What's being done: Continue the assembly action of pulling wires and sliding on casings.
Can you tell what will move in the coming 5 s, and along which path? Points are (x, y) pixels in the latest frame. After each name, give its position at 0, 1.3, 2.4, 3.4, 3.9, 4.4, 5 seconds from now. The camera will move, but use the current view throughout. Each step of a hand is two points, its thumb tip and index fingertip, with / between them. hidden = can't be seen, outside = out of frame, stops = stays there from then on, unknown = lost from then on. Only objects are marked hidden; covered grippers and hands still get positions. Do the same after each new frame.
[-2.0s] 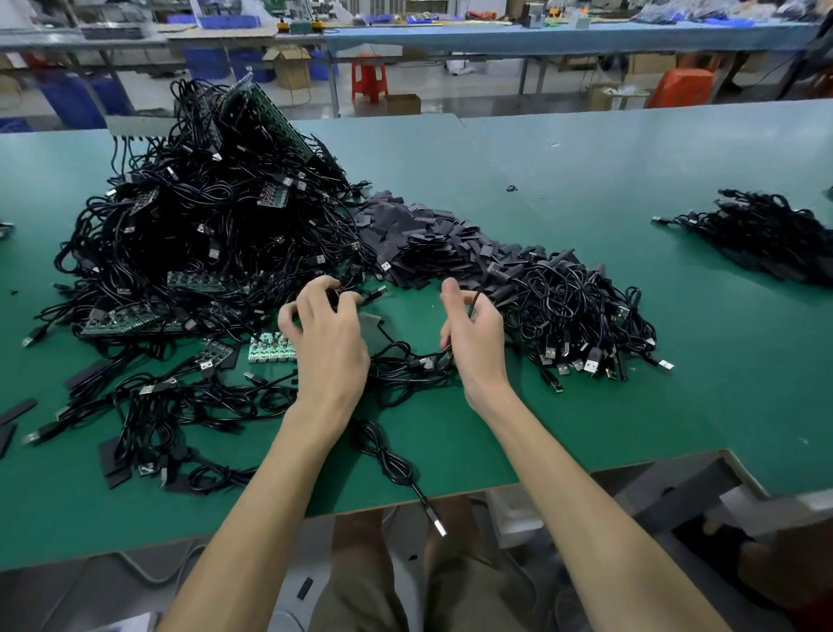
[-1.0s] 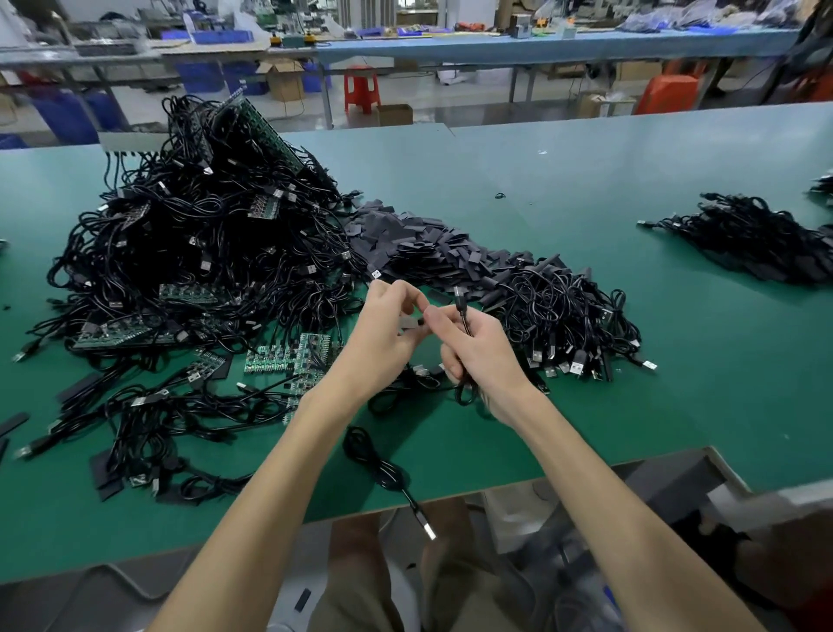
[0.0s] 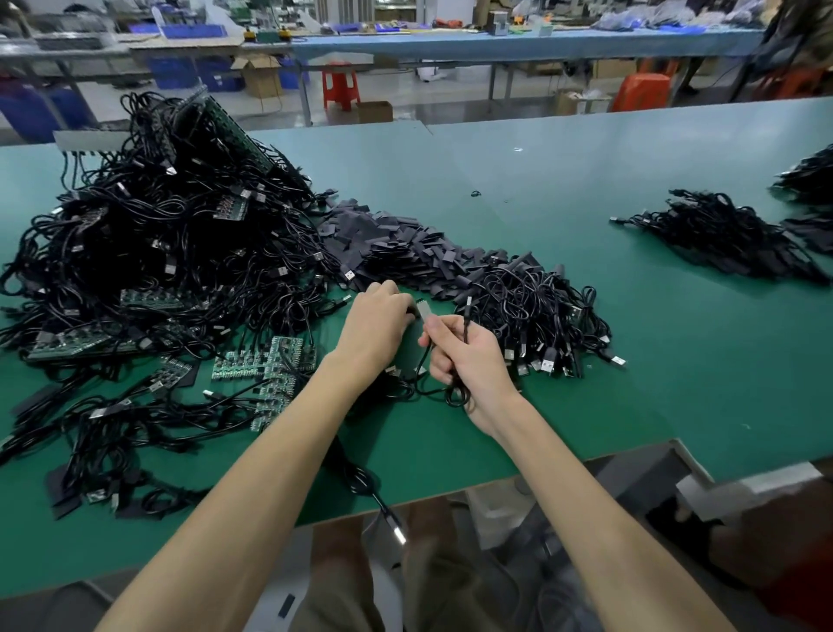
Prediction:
coiled black USB cable: (459, 378) (455, 384) (453, 389) (451, 392) stops
black sleeve casing: (411, 310) (405, 326) (394, 328) (401, 336) stops
small grey strip: (424, 310) (419, 320) (408, 334) hidden hidden hidden hidden
left hand: (407, 313)/(406, 307) (400, 339)/(403, 323) (371, 333)/(389, 313) (384, 341)/(404, 326) (379, 347)/(401, 326) (383, 345)/(403, 329) (379, 340)/(400, 327)
right hand: (426, 321)/(426, 334) (419, 325)/(422, 339) (416, 334)/(410, 348) (416, 333)/(418, 343) (417, 337)/(417, 347) stops

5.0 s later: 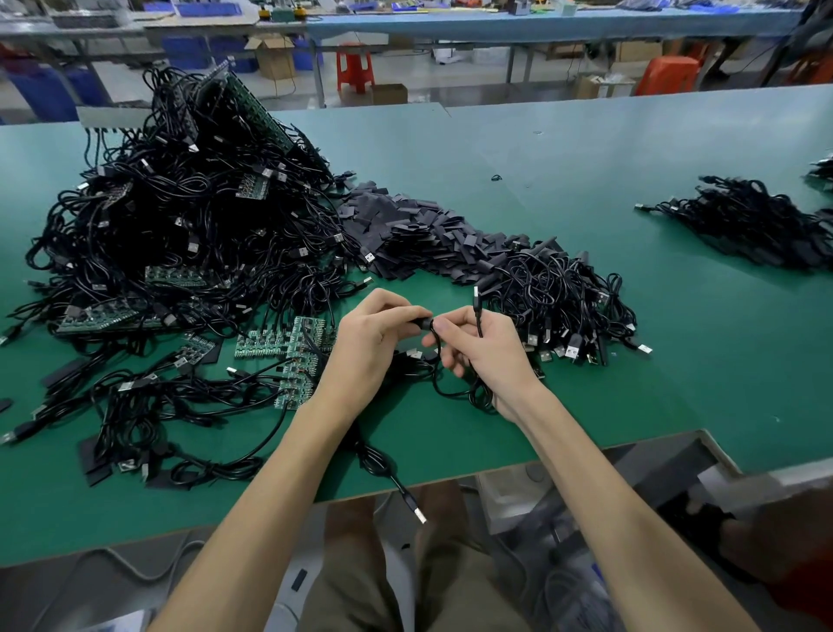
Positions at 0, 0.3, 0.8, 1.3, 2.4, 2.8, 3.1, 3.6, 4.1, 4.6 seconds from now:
coiled black USB cable: (474, 382) (473, 382) (476, 381) (475, 382) (474, 383) (473, 379) (448, 348) (407, 349) (410, 351) (434, 335)
black sleeve casing: (423, 322) (424, 324) (424, 314) (423, 314) (417, 319) (423, 299) (411, 223) (392, 206) (401, 225) (392, 239)
left hand: (402, 322)/(423, 309) (405, 324)/(427, 311) (406, 318)/(411, 301) (405, 318)/(409, 304) (403, 323)/(405, 313) (410, 294)/(412, 281) (403, 224)/(417, 213) (382, 209)/(380, 208) (395, 228)/(391, 223) (383, 244)/(380, 239)
right hand: (438, 323)/(435, 332) (438, 324)/(435, 333) (445, 320)/(441, 327) (444, 322)/(439, 330) (438, 323)/(436, 331) (438, 317)/(436, 320) (448, 295)/(437, 303) (415, 333)/(440, 276) (406, 346)/(396, 347) (434, 308)/(415, 342)

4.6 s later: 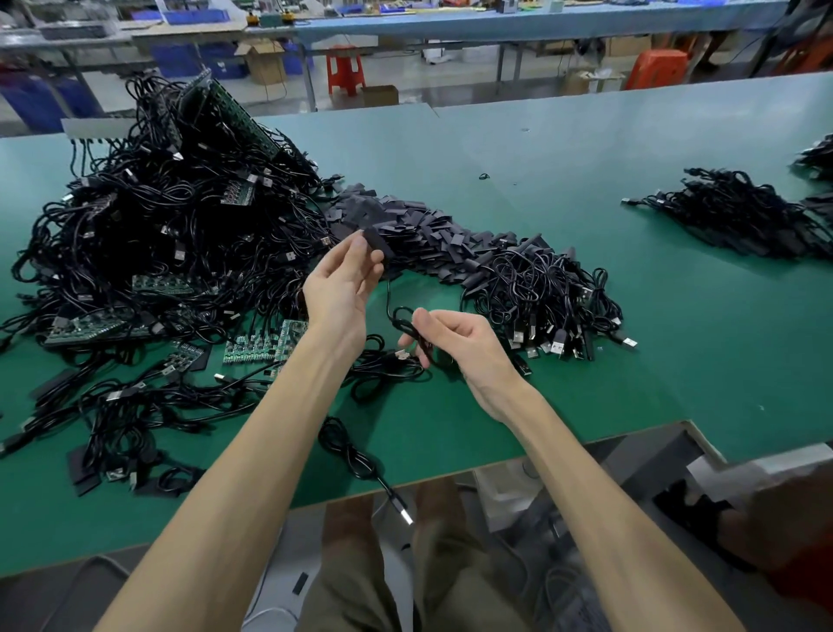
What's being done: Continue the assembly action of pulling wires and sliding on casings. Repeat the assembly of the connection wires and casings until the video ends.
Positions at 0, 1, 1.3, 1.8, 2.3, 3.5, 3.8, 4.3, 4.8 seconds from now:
coiled black USB cable: (419, 335) (429, 311) (516, 199) (523, 272) hidden hidden hidden hidden hidden
green circuit board panel with cables: (288, 341) (288, 341) (288, 341) (288, 341) hidden (359, 340) (370, 345) (382, 340) (339, 335)
coiled black USB cable: hidden hidden hidden hidden hidden (429, 393) (429, 393) (436, 397) (410, 345)
left hand: (367, 246)/(364, 242) (419, 260)/(426, 280) (508, 186)/(516, 204) (441, 283)/(461, 279) (312, 315)/(298, 297) (389, 334)/(390, 319) (371, 320)/(385, 318) (391, 324)/(391, 320) (324, 309)/(340, 303)
right hand: (416, 309)/(400, 343) (448, 290)/(425, 307) (430, 320)/(422, 327) (425, 324)/(415, 325) (421, 322)/(414, 327) (398, 348)/(402, 343) (398, 349)/(407, 353) (404, 347)/(417, 355) (449, 304)/(451, 312)

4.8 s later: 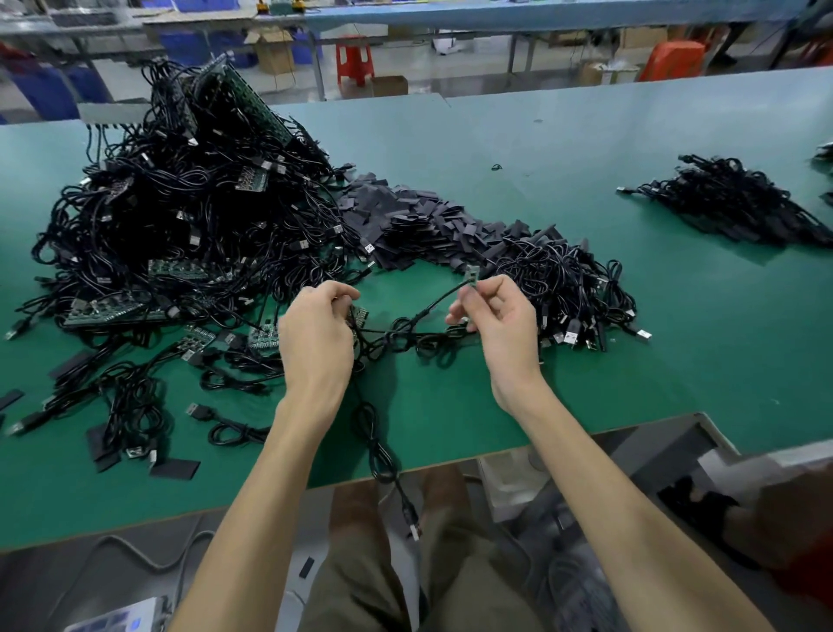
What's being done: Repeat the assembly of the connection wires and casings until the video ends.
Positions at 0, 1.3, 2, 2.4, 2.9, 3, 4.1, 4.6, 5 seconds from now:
green circuit board panel with cables: (355, 319) (306, 389) (304, 392) (293, 400) (291, 383) (311, 361) stops
coiled black USB cable: (423, 332) (423, 310) (429, 348) (456, 367) (462, 364) (460, 364) (456, 365) stops
left hand: (338, 295)/(353, 290) (387, 314)/(389, 319) (392, 321)/(395, 343) (361, 304)/(365, 327) (354, 315)/(349, 287) (385, 294)/(386, 268) (424, 272)/(438, 275) (443, 294)/(432, 271) (417, 263)/(435, 249)
right hand: (463, 292)/(465, 300) (494, 286)/(480, 288) (441, 297)/(430, 312) (446, 291)/(436, 310) (459, 289)/(439, 303) (455, 291)/(434, 302) (442, 303)/(427, 297) (439, 299)/(429, 307) (450, 295)/(437, 315)

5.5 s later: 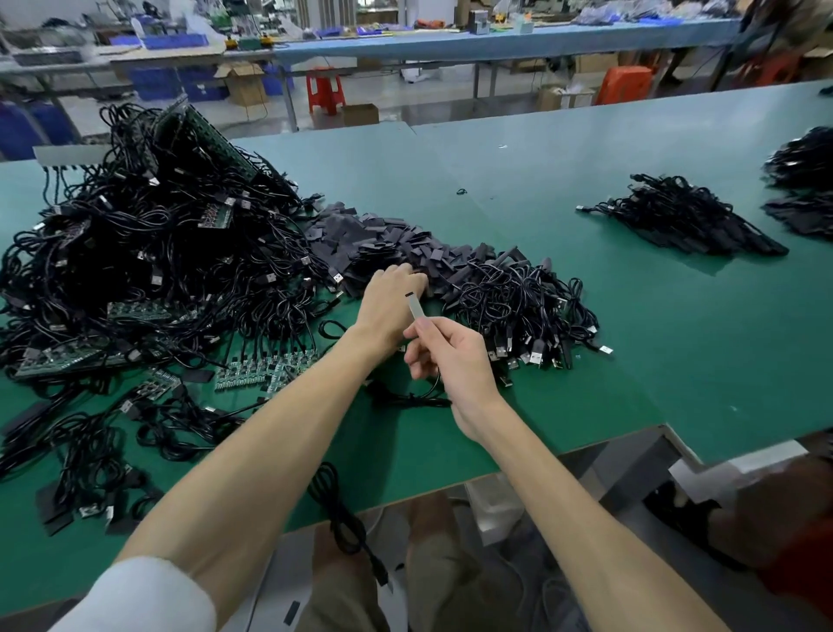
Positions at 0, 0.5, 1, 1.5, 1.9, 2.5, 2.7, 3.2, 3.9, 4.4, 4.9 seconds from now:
small grey strip: (415, 308) (442, 295) (438, 298) (430, 301) (406, 321) (398, 345) (401, 344) hidden hidden hidden hidden
black sleeve casing: hidden (412, 310) (402, 322) (392, 325) (380, 324) (377, 333) (385, 338) (394, 340) (392, 348) (396, 338) (392, 339)
left hand: (409, 286)/(418, 289) (411, 309)/(428, 298) (404, 332)/(413, 311) (401, 337)/(401, 314) (377, 333)/(384, 324) (395, 329)/(384, 327) (376, 346)/(392, 323) (387, 353)/(399, 330) (391, 355)/(403, 335) (390, 345)/(393, 323) (391, 349)/(391, 324)
right hand: (421, 321)/(405, 339) (439, 311)/(422, 321) (436, 313)/(420, 326) (432, 316)/(414, 325) (418, 329)/(404, 330) (402, 346)/(399, 359) (406, 335)/(402, 357) (406, 332)/(414, 355) (398, 341)/(414, 361) (413, 334)/(410, 351) (411, 335)/(408, 352)

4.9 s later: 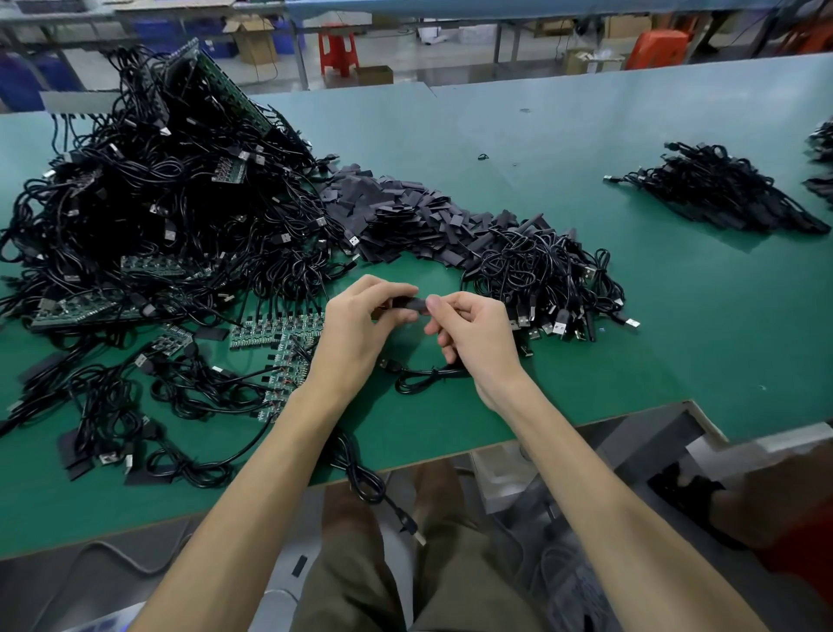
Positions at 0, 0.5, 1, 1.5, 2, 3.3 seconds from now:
coiled black USB cable: (436, 375) (437, 374) (438, 375) (438, 378) (427, 372) (472, 285)
black sleeve casing: (411, 304) (416, 303) (413, 298) (411, 297) (393, 278) hidden
left hand: (410, 313)/(410, 287) (400, 306)/(404, 292) (391, 295)/(398, 280) (391, 293)/(399, 282) (370, 270)/(369, 255) (471, 272)/(477, 269)
right hand: (431, 300)/(427, 317) (433, 301)/(429, 315) (431, 305)/(427, 313) (427, 305)/(422, 313) (420, 305)/(408, 316) (496, 265)/(450, 287)

